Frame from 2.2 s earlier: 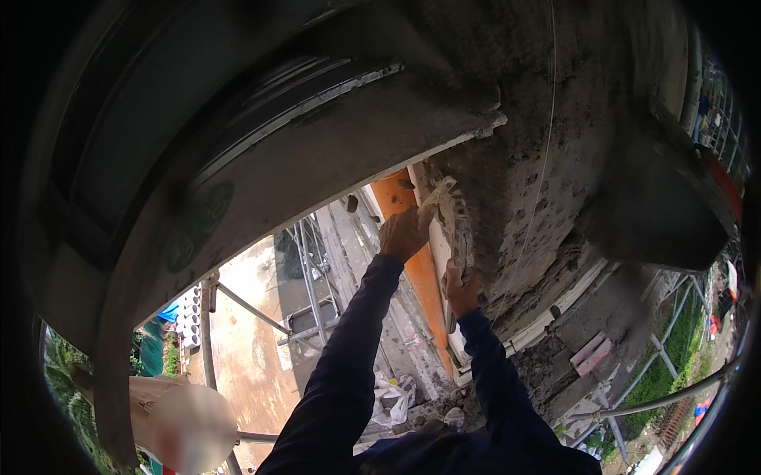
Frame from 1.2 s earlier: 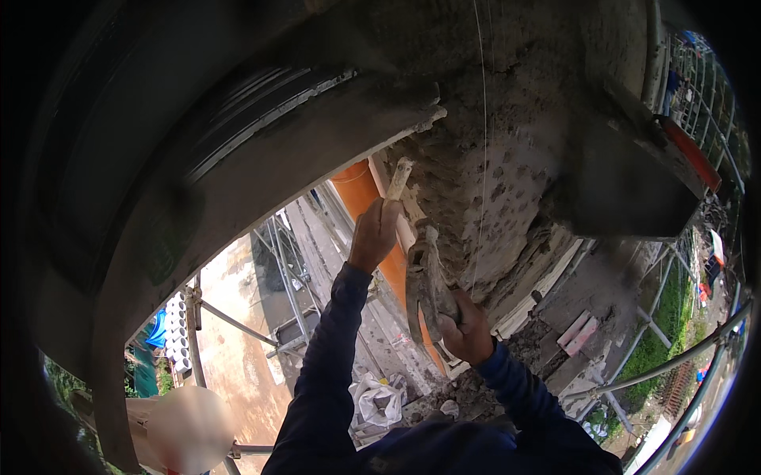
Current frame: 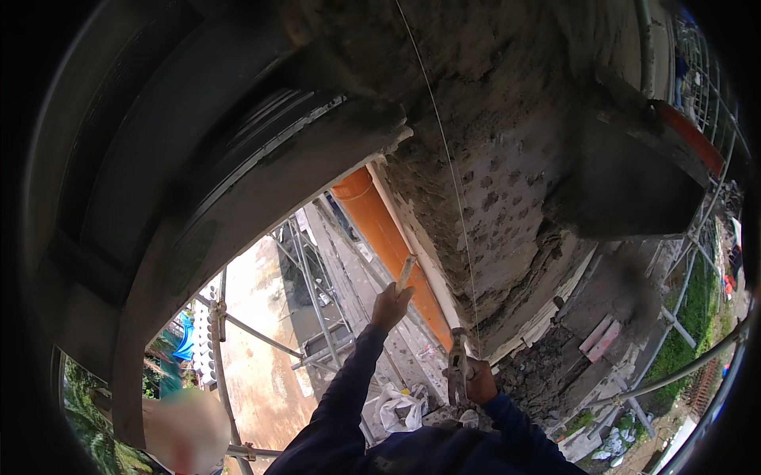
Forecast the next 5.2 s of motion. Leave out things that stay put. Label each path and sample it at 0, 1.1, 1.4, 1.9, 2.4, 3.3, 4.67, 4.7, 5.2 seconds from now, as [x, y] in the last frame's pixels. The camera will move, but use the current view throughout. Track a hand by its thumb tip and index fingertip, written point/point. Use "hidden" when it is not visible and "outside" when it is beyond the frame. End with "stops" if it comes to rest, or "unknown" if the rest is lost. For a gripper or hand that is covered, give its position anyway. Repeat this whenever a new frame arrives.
claw hammer: [459, 366] [564, 382] [562, 391] [517, 388] [482, 315] [459, 246] [493, 269] [498, 280] [444, 234]
flat wooden stick: [403, 277] [434, 455] outside [408, 320] [415, 222] [415, 213] [412, 212] [413, 209] [404, 208]
left hand: [410, 293]/[400, 298] [445, 461]/[434, 466] outside [417, 340]/[408, 342] [413, 240]/[402, 238] [414, 231]/[399, 239] [411, 225]/[399, 229] [411, 223]/[400, 225] [405, 220]/[394, 219]
right hand: [449, 376]/[454, 369] [549, 389]/[555, 396] [549, 406]/[559, 414] [514, 414]/[523, 411] [464, 348]/[471, 332] [452, 289]/[472, 273] [451, 289]/[458, 284] [452, 289]/[458, 281] [437, 260]/[448, 251]

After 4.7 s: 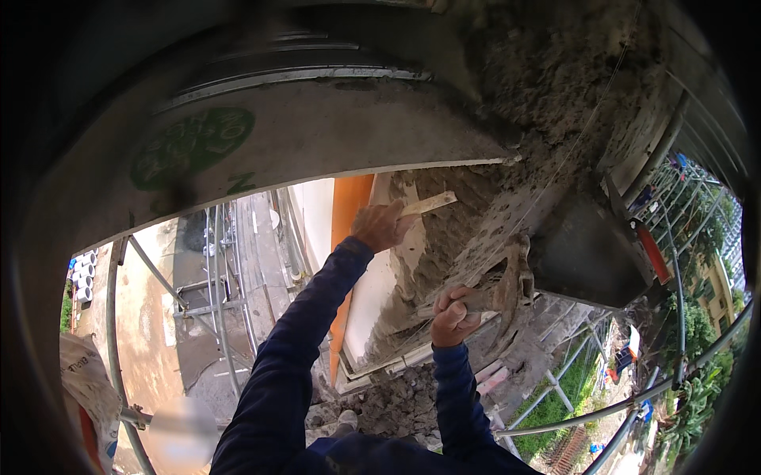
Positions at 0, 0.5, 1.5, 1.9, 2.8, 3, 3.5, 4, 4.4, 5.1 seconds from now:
claw hammer: [492, 297] [441, 241] [434, 330] [461, 371] [474, 352] [444, 264] [469, 286] [495, 335] [488, 311] [442, 306]
flat wooden stick: [421, 207] [408, 201] [412, 243] [420, 237] [420, 228] [417, 228] [422, 228] [421, 227] [419, 227] [412, 231]
left hand: [416, 219]/[398, 215] [406, 212]/[390, 206] [405, 254]/[394, 251] [413, 249]/[394, 246] [413, 240]/[390, 244] [414, 238]/[391, 242] [415, 239]/[392, 245] [417, 240]/[395, 244] [414, 240]/[391, 248] [406, 244]/[391, 248]
right hand: [453, 293]/[447, 288] [429, 261]/[435, 257] [416, 337]/[421, 332] [433, 356]/[433, 334] [446, 327]/[436, 308] [435, 285]/[433, 288] [456, 301]/[449, 298] [462, 323]/[448, 310] [473, 322]/[452, 309] [410, 320]/[420, 320]

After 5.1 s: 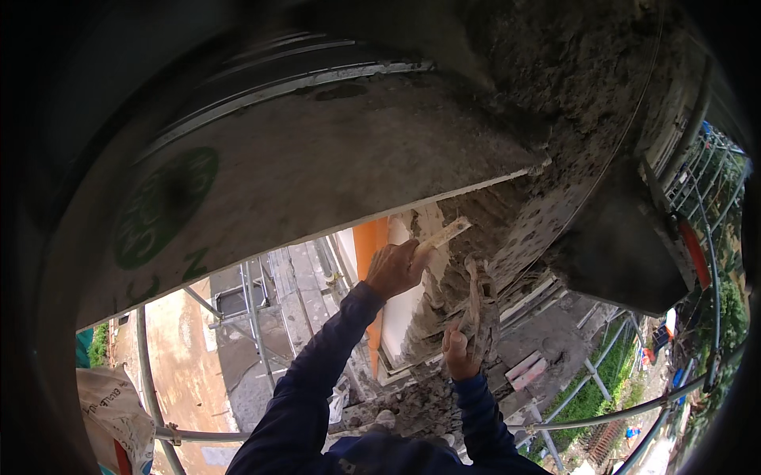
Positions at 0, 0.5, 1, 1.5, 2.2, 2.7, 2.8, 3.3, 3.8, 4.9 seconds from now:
claw hammer: [472, 318] [457, 276] [497, 297] [534, 336] [454, 272] [483, 290] [512, 337] [478, 305] [472, 311] [434, 263]
flat wooden stick: [435, 241] [431, 236] [436, 231] [437, 232] [436, 234] [428, 226] [433, 227] [434, 229] [421, 237] [409, 214]
left hand: [429, 257]/[414, 261] [427, 248]/[408, 257] [431, 245]/[411, 251] [433, 244]/[411, 257] [433, 238]/[415, 253] [425, 237]/[407, 252] [428, 238]/[411, 252] [432, 239]/[419, 252] [415, 246]/[405, 263] [407, 222]/[392, 228]
right hand: [439, 335]/[450, 333] [444, 304]/[449, 296] [476, 315]/[469, 311] [494, 336]/[480, 318] [446, 285]/[449, 287] [465, 306]/[453, 307] [477, 334]/[465, 316] [463, 312]/[456, 330] [459, 322]/[450, 334] [425, 284]/[426, 284]

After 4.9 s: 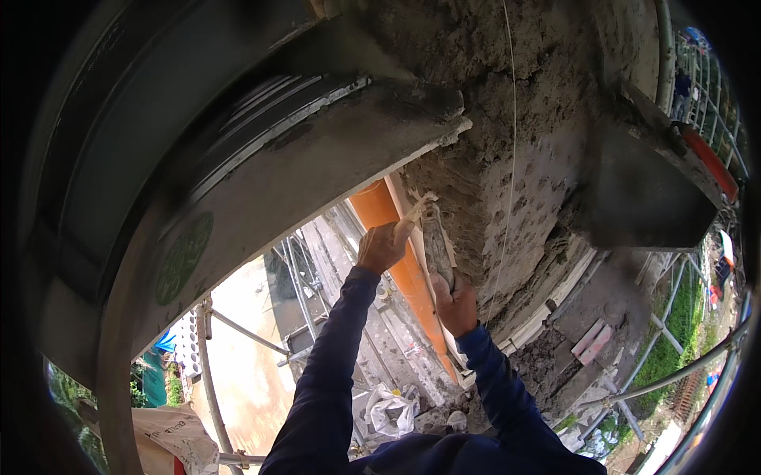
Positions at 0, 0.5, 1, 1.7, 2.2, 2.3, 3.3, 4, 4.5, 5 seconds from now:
claw hammer: [439, 255] [461, 265] [487, 280] [460, 235] [450, 260] [470, 292] [516, 378] [420, 254] [443, 240] [428, 246]
flat wooden stick: [411, 216] [414, 215] [418, 213] [425, 205] [425, 213] [421, 209] [414, 239] [403, 223] [397, 213] [389, 221]
left hand: [409, 224]/[401, 233] [412, 223]/[401, 236] [417, 222]/[401, 238] [425, 217]/[411, 232] [420, 214]/[405, 228] [420, 221]/[404, 229] [414, 257]/[411, 263] [389, 231]/[383, 226] [393, 222]/[383, 218] [391, 221]/[384, 221]
right hand: [432, 278]/[439, 278] [443, 291]/[441, 289] [453, 289]/[454, 292] [462, 266]/[461, 268] [442, 269]/[453, 283] [455, 304]/[459, 321] [497, 401]/[504, 410] [426, 296]/[445, 290] [433, 276]/[444, 282] [429, 275]/[438, 282]

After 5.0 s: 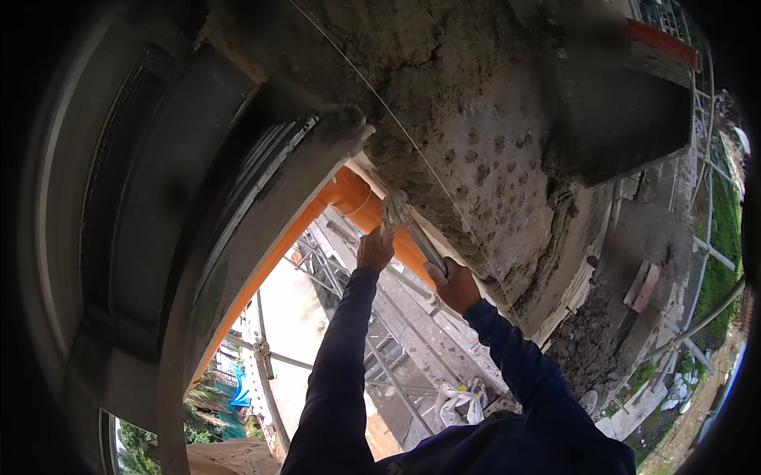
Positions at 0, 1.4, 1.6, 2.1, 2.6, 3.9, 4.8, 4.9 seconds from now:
claw hammer: [420, 237] [514, 354] [486, 321] [480, 276] [418, 233] [426, 229] [420, 305] [418, 307]
flat wooden stick: [388, 226] [351, 246] [377, 251] [391, 209] [386, 213] [386, 206] [390, 217] [390, 217]
left hand: [388, 226]/[384, 227] [377, 234]/[381, 242] [384, 259]/[379, 269] [394, 221]/[379, 225] [383, 222]/[374, 220] [385, 216]/[379, 222] [392, 223]/[385, 230] [392, 225]/[386, 231]
right hand: [426, 263]/[442, 267] [510, 372]/[518, 364] [479, 356]/[484, 347] [462, 312]/[464, 304] [414, 267]/[428, 264] [424, 249]/[431, 261] [408, 313]/[424, 294] [407, 316]/[422, 296]

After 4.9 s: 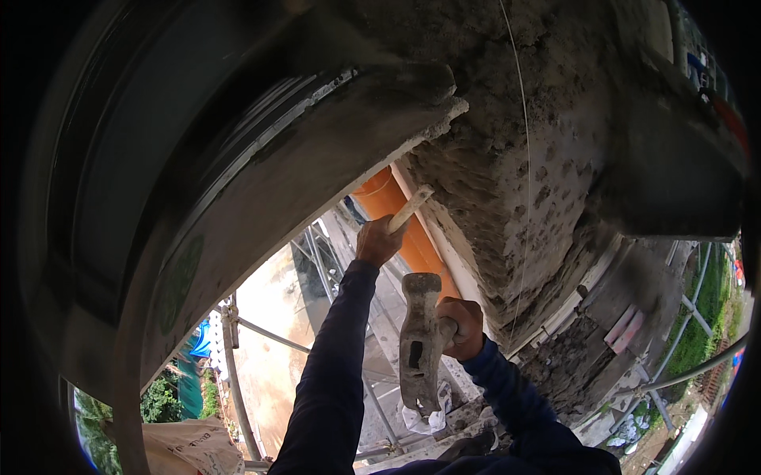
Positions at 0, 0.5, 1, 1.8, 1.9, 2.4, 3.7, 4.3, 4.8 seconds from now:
claw hammer: [430, 334] [419, 285] [424, 303] [426, 247] [442, 243] [445, 249] [517, 375] [517, 372] [445, 304]
flat wooden stick: [405, 211] [399, 209] [394, 238] [400, 224] [401, 222] [408, 207] [419, 219] [424, 228] [414, 224]
left hand: [406, 222]/[397, 226] [399, 224]/[395, 225] [401, 255]/[397, 260] [403, 234]/[394, 241] [409, 231]/[403, 233] [406, 228]/[396, 226] [432, 224]/[433, 232] [430, 239]/[421, 239] [413, 230]/[405, 231]
right hand: [416, 341]/[437, 321] [419, 309]/[438, 301] [421, 325]/[434, 321] [423, 284]/[441, 277] [435, 279]/[450, 278] [436, 277]/[446, 280] [510, 399]/[511, 406] [501, 401]/[511, 395] [434, 334]/[455, 319]

